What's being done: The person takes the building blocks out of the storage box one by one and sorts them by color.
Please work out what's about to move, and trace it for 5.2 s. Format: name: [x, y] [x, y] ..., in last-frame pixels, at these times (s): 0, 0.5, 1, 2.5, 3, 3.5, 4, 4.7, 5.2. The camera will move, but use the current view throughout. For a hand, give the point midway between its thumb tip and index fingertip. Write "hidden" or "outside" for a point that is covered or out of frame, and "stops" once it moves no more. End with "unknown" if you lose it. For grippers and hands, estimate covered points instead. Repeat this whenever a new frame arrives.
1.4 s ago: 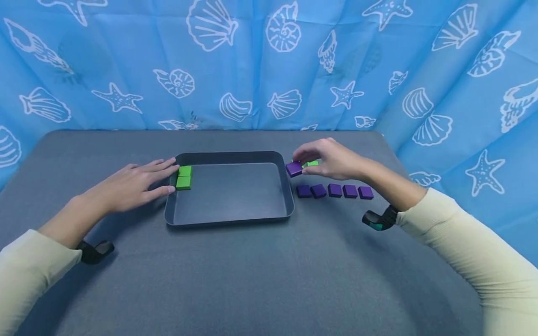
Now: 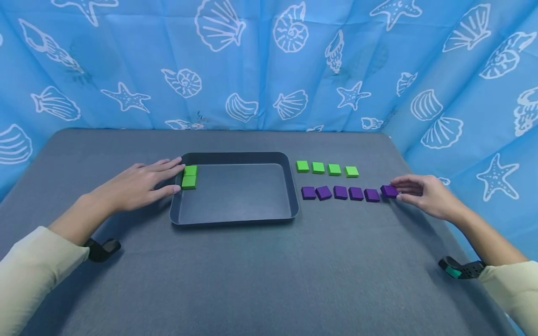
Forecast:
green square block: [189, 182] [189, 182] [189, 182] [189, 182] [189, 182] [189, 182] [189, 182] [187, 186] [204, 178]
right hand: [399, 190] [404, 197] [392, 183] [243, 152] [219, 166] [203, 176] [197, 181] [193, 185] [209, 174]

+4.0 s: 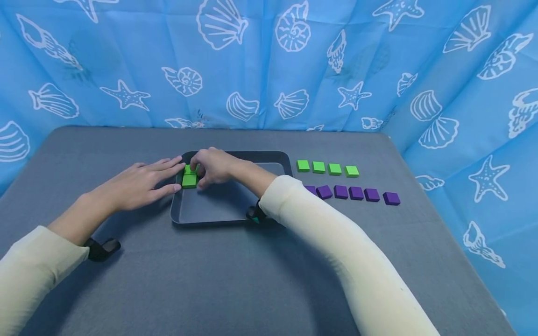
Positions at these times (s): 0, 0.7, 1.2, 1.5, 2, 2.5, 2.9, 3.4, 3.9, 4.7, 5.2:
green square block: [189, 181] [188, 185] [205, 177] [228, 166] [277, 150] [330, 144] [358, 145] [367, 159] [368, 172] stops
right hand: [199, 180] [194, 184] [211, 173] [235, 165] [284, 151] [338, 144] [365, 145] [375, 158] [376, 171] [344, 151] [285, 146]

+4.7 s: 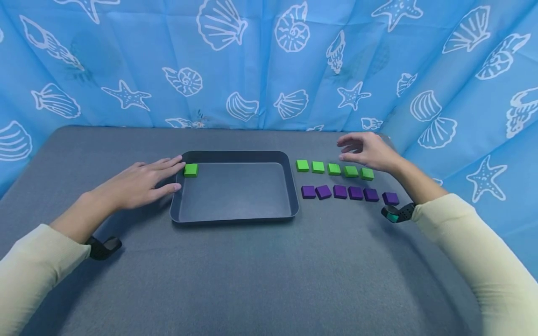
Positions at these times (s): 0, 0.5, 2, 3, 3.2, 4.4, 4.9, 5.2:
green square block: [191, 170] [191, 170] [191, 170] [191, 171] [192, 173] [260, 153] [298, 143] [321, 146]
right hand: [343, 151] [284, 146] [199, 168] [198, 167] [198, 169] [267, 152] [306, 143] [330, 147]

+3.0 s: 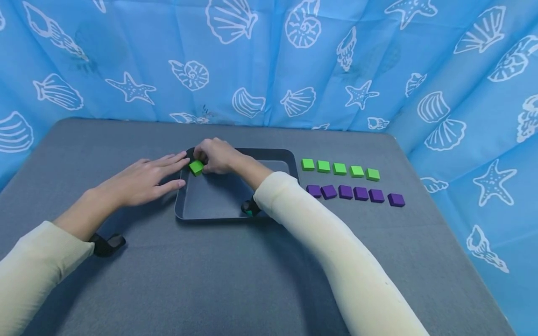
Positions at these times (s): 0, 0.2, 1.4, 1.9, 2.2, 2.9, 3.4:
green square block: [196, 167] [196, 169] [267, 151] [305, 141] [328, 145] [371, 161] [388, 172]
right hand: [203, 164] [203, 166] [274, 150] [313, 142] [337, 146] [380, 161] [397, 172]

